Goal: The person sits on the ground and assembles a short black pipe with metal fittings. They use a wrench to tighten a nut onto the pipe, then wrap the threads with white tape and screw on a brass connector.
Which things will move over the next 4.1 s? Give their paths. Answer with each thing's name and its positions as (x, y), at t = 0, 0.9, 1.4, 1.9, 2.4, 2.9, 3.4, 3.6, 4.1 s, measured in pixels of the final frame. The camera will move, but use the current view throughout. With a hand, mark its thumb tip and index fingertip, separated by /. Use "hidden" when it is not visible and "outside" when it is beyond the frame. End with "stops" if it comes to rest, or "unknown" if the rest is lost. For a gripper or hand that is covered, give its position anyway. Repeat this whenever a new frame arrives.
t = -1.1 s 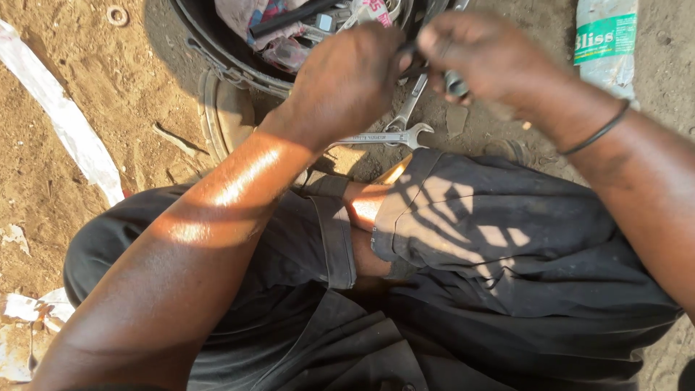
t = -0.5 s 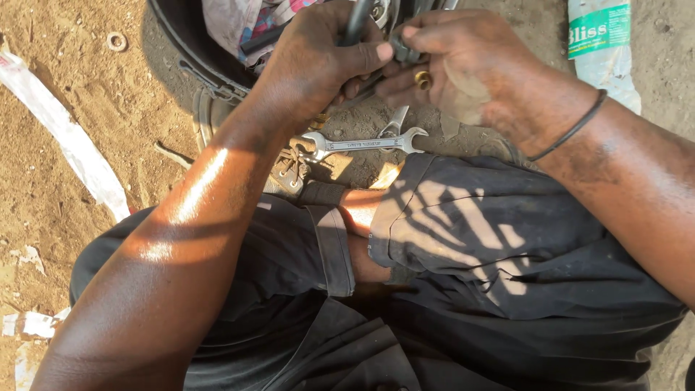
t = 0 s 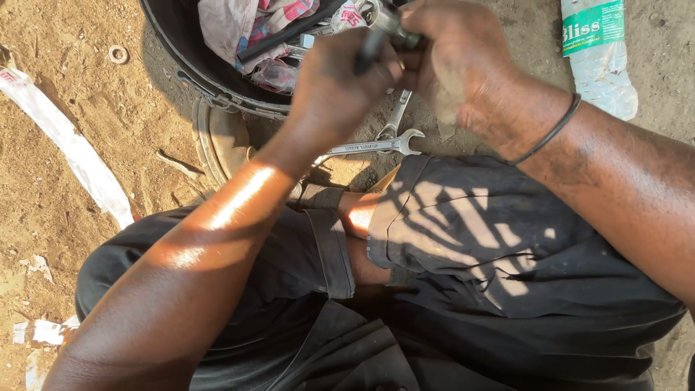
short black pipe with metal end: (371, 46) (354, 34) (372, 65) (375, 63) (398, 85) (390, 59) (368, 66) (368, 67) (373, 57)
threaded steel fitting: (406, 38) (440, 44) (446, 63) (438, 69) (454, 92) (437, 70) (406, 48) (406, 46) (409, 41)
small brass insert: (412, 61) (407, 16) (404, 46) (403, 46) (429, 77) hidden hidden hidden hidden
left hand: (398, 64)/(392, 59) (381, 59)/(363, 67) (391, 85)/(366, 86) (392, 80)/(366, 84) (408, 104)/(389, 92) (404, 81)/(378, 79) (343, 96)/(342, 91) (342, 99)/(341, 84) (349, 81)/(354, 67)
right hand: (410, 19)/(403, 22) (418, 9)/(423, 22) (414, 34)/(417, 45) (413, 41)/(418, 45) (439, 74)/(408, 64) (429, 42)/(413, 46) (413, 52)/(400, 36) (411, 51)/(398, 37) (415, 43)/(407, 30)

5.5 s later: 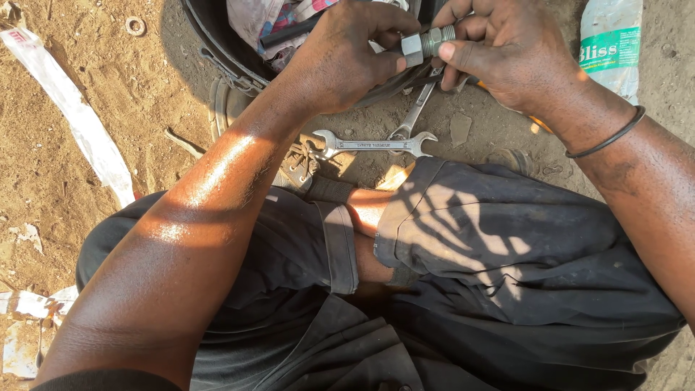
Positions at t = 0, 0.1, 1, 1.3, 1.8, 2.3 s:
left hand: (416, 60)/(415, 29) (413, 58)/(412, 26) (418, 54)/(397, 38) (410, 48)/(388, 51) (423, 54)/(403, 17) (410, 48)/(389, 49)

